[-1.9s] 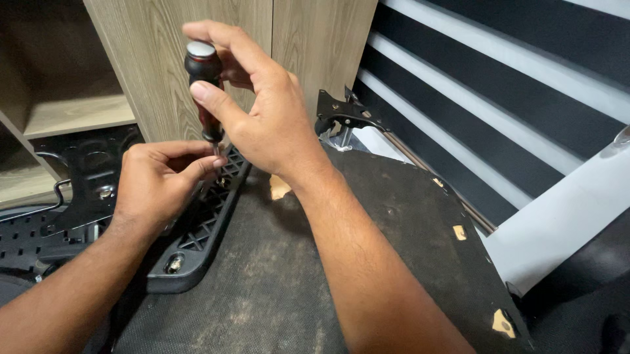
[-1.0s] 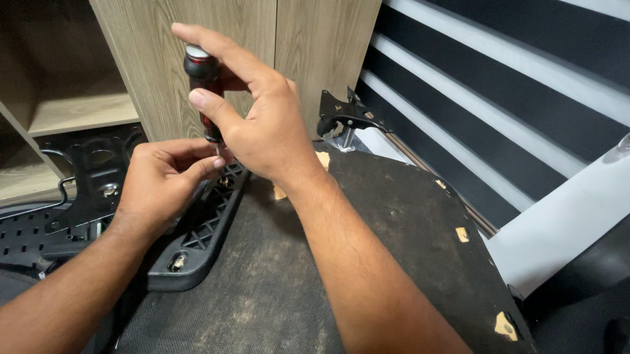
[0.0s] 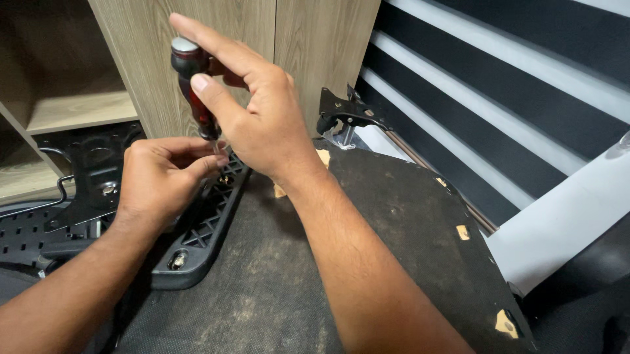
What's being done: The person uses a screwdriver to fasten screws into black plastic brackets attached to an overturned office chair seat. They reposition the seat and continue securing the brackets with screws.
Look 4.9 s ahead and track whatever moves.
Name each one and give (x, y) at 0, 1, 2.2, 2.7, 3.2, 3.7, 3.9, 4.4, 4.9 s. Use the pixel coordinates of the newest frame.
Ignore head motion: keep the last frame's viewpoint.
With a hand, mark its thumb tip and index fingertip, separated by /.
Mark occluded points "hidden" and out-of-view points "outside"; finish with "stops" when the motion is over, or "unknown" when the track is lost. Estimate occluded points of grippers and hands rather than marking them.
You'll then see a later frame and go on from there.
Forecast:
black and red screwdriver: (200, 104) (202, 110) (208, 109) (207, 107) (207, 108) (213, 111) (207, 110) (215, 110) (212, 113)
left hand: (221, 160)/(220, 147) (221, 164)/(219, 153) (218, 163)/(222, 151) (222, 162)/(220, 157) (222, 164)/(231, 155) (221, 162)/(221, 153) (221, 161)/(225, 152) (222, 162)/(224, 147) (222, 163)/(219, 151)
right hand: (196, 80)/(175, 22) (180, 102)/(180, 44) (203, 96)/(188, 37) (184, 96)/(190, 32) (204, 94)/(189, 33) (193, 97)/(188, 39) (203, 98)/(186, 34) (193, 91)/(186, 33) (180, 99)/(194, 48)

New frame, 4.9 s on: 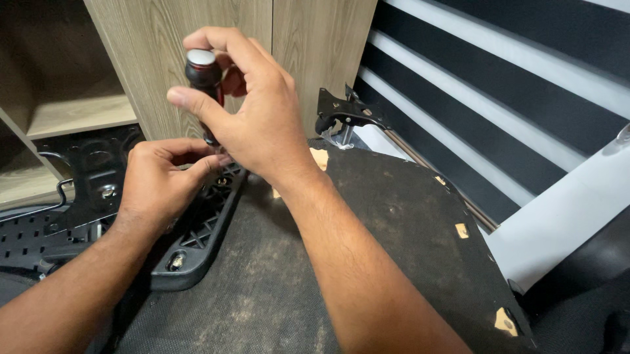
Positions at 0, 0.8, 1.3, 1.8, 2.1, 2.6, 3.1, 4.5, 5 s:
right hand: (176, 99)/(189, 47) (176, 96)/(193, 44) (180, 89)/(174, 43) (188, 82)/(185, 41) (190, 82)/(182, 42) (196, 82)/(198, 45) (177, 87)/(189, 49) (194, 91)/(184, 35) (196, 88)/(202, 37)

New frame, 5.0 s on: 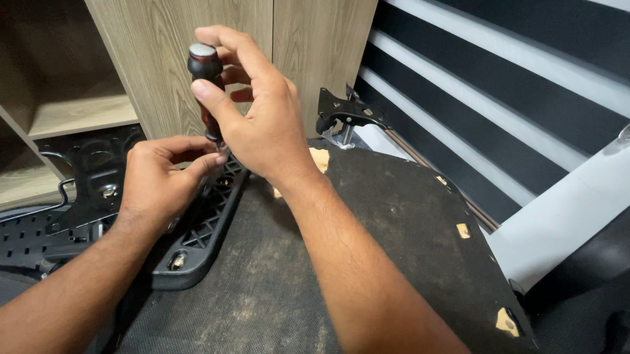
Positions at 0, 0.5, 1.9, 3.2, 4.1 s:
right hand: (198, 89)/(204, 39) (193, 98)/(195, 43) (209, 94)/(197, 38) (183, 101)/(198, 40) (169, 93)/(177, 36)

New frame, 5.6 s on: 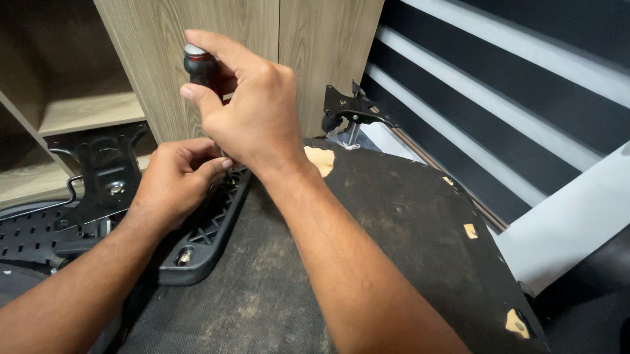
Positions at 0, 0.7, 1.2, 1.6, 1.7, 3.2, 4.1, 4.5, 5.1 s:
black and red screwdriver: (208, 106) (210, 107) (205, 101) (206, 107) (212, 105) (218, 100) (224, 106) (222, 100) (230, 105)
left hand: (228, 164)/(233, 157) (226, 163)/(236, 158) (224, 161)/(237, 157) (227, 163)/(237, 159) (228, 164)/(239, 155) (239, 120)/(238, 116) (266, 116)/(261, 90) (248, 117)/(249, 108) (243, 115)/(249, 109)
right hand: (187, 87)/(188, 28) (193, 93)/(179, 35) (197, 84)/(182, 20) (190, 95)/(175, 41) (182, 90)/(188, 41) (212, 79)/(207, 20) (187, 88)/(215, 45) (208, 71)/(210, 22) (215, 82)/(228, 37)

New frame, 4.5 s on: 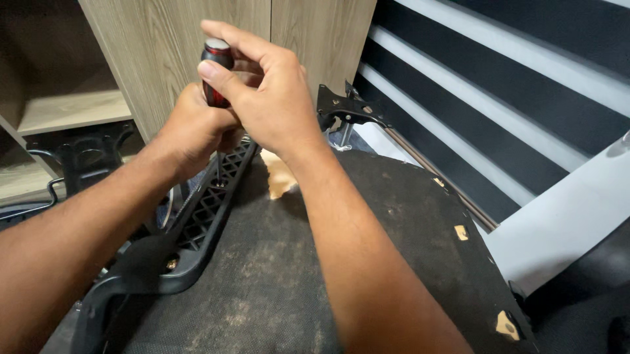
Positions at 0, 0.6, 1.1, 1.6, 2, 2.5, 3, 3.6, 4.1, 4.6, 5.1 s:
black and red screwdriver: (218, 99) (226, 104) (211, 104) (209, 103) (215, 98) (202, 102) (213, 101) (200, 104) (213, 96) (218, 103) (219, 100)
left hand: (245, 116)/(245, 107) (239, 114)/(245, 109) (243, 127)/(234, 123) (232, 131)/(240, 106) (241, 111)/(247, 106) (238, 111)/(236, 108) (245, 103)/(242, 107) (234, 115)/(235, 103) (243, 110)/(239, 102) (248, 114)/(246, 111) (248, 112)/(250, 86)
right hand: (203, 70)/(205, 20) (211, 81)/(224, 36) (198, 85)/(201, 34) (195, 88)/(197, 38) (211, 82)/(197, 20) (191, 90)/(183, 40) (193, 83)/(206, 39) (183, 99)/(178, 39) (205, 82)/(200, 19) (205, 88)/(200, 31) (193, 80)/(216, 42)

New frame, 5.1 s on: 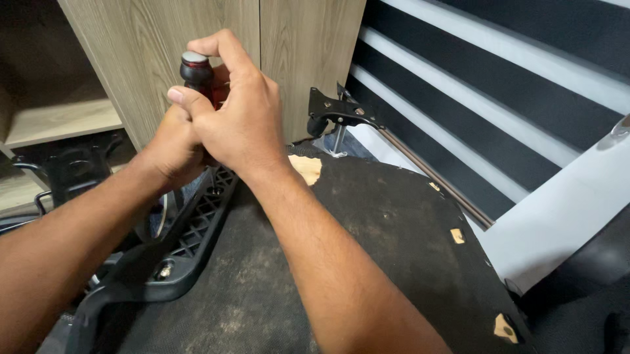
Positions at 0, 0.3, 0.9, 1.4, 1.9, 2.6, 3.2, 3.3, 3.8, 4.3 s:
left hand: (233, 119)/(234, 92) (236, 125)/(235, 118) (230, 109)/(231, 95) (237, 116)/(218, 86) (250, 130)/(241, 121) (228, 119)/(228, 117) (233, 124)/(234, 116) (232, 120)/(230, 116) (219, 101)/(223, 92) (232, 114)/(225, 113)
right hand: (173, 90)/(195, 51) (196, 91)/(182, 35) (180, 101)/(170, 40) (174, 83)/(186, 34) (185, 101)/(176, 46) (185, 88)/(190, 29) (184, 96)/(167, 38) (180, 99)/(162, 38) (162, 88)/(175, 33) (183, 101)/(163, 35)

